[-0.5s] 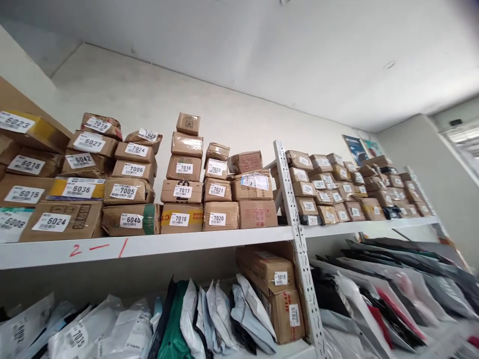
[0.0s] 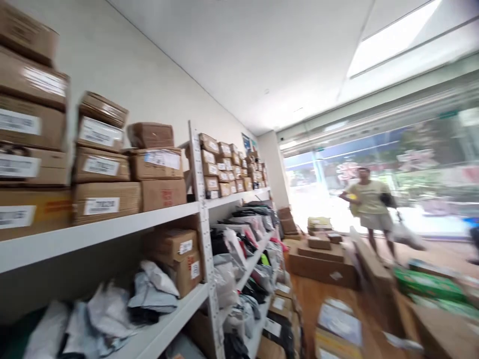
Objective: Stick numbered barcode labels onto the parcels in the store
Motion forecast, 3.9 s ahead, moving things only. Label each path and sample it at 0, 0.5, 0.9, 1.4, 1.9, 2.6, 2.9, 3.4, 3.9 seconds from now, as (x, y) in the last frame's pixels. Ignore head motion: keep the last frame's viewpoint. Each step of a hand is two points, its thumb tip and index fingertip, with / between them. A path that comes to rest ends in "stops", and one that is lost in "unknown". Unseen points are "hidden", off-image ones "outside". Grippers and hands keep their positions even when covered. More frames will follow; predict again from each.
long strip of numbered labels: hidden outside outside outside (152, 330) (166, 268) (170, 255) (169, 254) (167, 236)
barcode label 1001: hidden (181, 340) (154, 334) (137, 342) (149, 280) (165, 197) stops
barcode label 1002: hidden outside outside outside (154, 301) (161, 247) (163, 224) (164, 216) (154, 175)
barcode label 1003: hidden outside outside outside (153, 328) (163, 267) (165, 240) (164, 230) (155, 191)
barcode label 1004: hidden outside outside outside (152, 355) (170, 280) (171, 252) (170, 243) (161, 204)
barcode label 1005: hidden hidden outside outside outside (168, 285) (172, 263) (171, 256) (164, 218)
barcode label 1006: hidden hidden outside outside outside (171, 298) (176, 274) (174, 269) (169, 233)

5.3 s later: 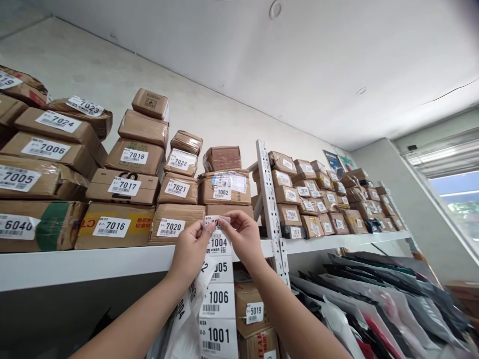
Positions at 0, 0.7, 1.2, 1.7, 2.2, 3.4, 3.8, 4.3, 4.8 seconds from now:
long strip of numbered labels: (215, 294) (218, 263) (199, 263) (200, 259) (142, 279) (24, 239) (53, 247) (58, 233) (58, 222)
barcode label 1003: (217, 223) (227, 153) (226, 156) stops
barcode label 1004: (218, 244) (216, 206) (199, 212) (196, 207) (165, 209) (149, 130) stops
barcode label 1005: (219, 268) (217, 225) (200, 232) (199, 231) (157, 231) (49, 162) (81, 169) (117, 129) (160, 104)
barcode label 1006: (217, 298) (219, 248) (201, 254) (202, 255) (153, 259) (52, 188) (85, 191) (83, 173) (80, 176)
left hand: (217, 222)/(214, 233) (205, 209)/(190, 228) (191, 213)/(175, 233) (187, 212)/(181, 228) (160, 203)/(159, 218) (50, 163)/(58, 185) (73, 164)/(91, 171) (82, 174)/(77, 195) (72, 177)/(80, 198)
right hand: (218, 220)/(222, 219) (230, 152)/(228, 152) (225, 154)/(237, 138) (216, 177)/(212, 171) (164, 205)/(168, 207) (116, 127)/(124, 134) (79, 166)/(94, 165) (126, 123)/(129, 124) (167, 104)/(167, 97)

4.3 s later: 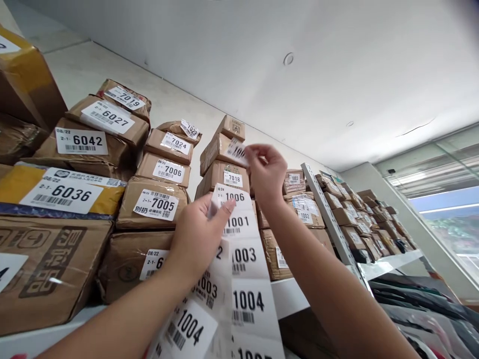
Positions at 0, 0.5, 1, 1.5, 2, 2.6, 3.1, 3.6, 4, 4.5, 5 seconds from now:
long strip of numbered labels: (234, 274) (233, 260) (231, 277) (285, 330) (283, 284) (283, 285) (283, 288) (284, 290) (286, 294) (285, 296) (289, 303)
barcode label 1005: (237, 152) (235, 126) stops
barcode label 1006: (232, 198) (225, 199) (230, 203) (285, 247) (264, 162) (265, 163) (265, 164) (260, 162) hidden hidden hidden
small taped cardboard parcel: (260, 165) (260, 165) (260, 165) (260, 165) (260, 165) (260, 165) (260, 165) (259, 163) (261, 164) (308, 145) (315, 184)
left hand: (238, 201)/(223, 224) (233, 204)/(225, 227) (233, 210)/(218, 238) (277, 235)/(270, 258) (282, 233)/(271, 245) (285, 238)/(272, 250) (284, 239)/(271, 248) (283, 239)/(270, 251) (283, 239)/(272, 255) (286, 239)/(275, 246) (292, 241)/(276, 240)
right hand: (246, 146)/(244, 147) (241, 127)/(240, 121) (251, 136)/(240, 140) (280, 238)/(282, 238) (267, 157)/(264, 157) (267, 158)/(264, 156) (269, 159)/(263, 157) (262, 155)/(258, 156) (255, 160)/(260, 157) (282, 171)/(305, 159) (286, 221)/(304, 232)

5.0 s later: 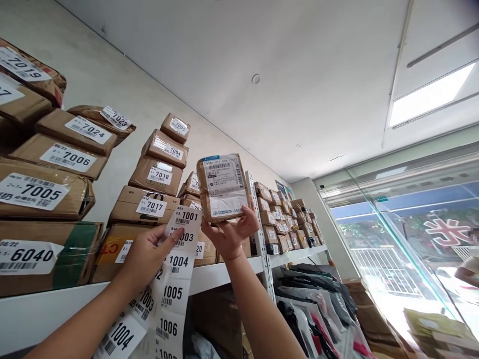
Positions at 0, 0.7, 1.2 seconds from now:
small taped cardboard parcel: (223, 186) (200, 165) (203, 172)
right hand: (203, 217)/(216, 227) (194, 163)/(209, 158) (247, 184)/(247, 195)

